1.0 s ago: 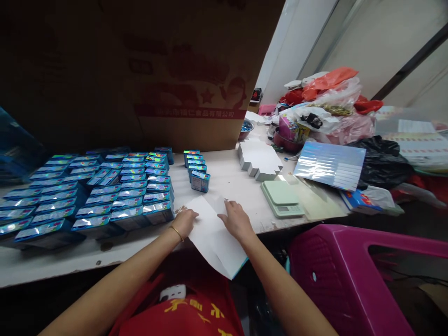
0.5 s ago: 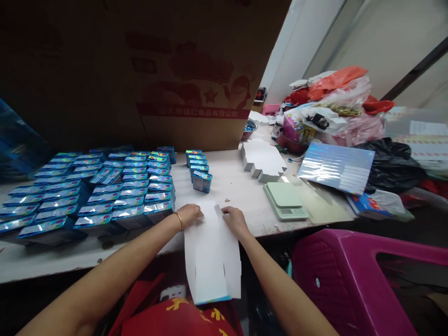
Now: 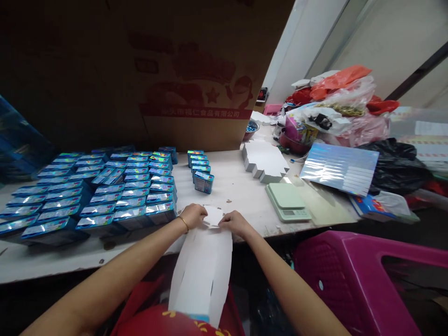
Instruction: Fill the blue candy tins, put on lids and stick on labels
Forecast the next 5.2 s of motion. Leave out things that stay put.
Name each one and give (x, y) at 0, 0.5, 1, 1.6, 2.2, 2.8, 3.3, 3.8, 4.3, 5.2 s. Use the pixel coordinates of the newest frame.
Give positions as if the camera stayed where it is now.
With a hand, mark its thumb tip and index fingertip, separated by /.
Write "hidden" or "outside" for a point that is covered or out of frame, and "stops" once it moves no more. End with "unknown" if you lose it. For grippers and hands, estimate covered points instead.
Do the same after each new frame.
white and blue cardboard box blank: (202, 265) (199, 265) (199, 266) (199, 265) (199, 264) (201, 261) (206, 241) (204, 225) (206, 221) (206, 215)
left hand: (205, 220)/(207, 220) (204, 220)/(203, 212) (208, 207)/(205, 219) (204, 223)/(205, 221) (203, 217)/(203, 217) (196, 218)/(201, 211) (188, 226)/(195, 210) (193, 252)/(191, 256) (197, 250)/(195, 255) (196, 244)/(200, 240)
right hand: (221, 225)/(218, 225) (218, 225)/(221, 213) (218, 218)/(215, 219) (212, 231)/(211, 225) (212, 222)/(209, 220) (209, 217)/(206, 217) (245, 275)/(237, 263) (216, 256)/(217, 260) (212, 251)/(211, 255) (210, 247)/(207, 241)

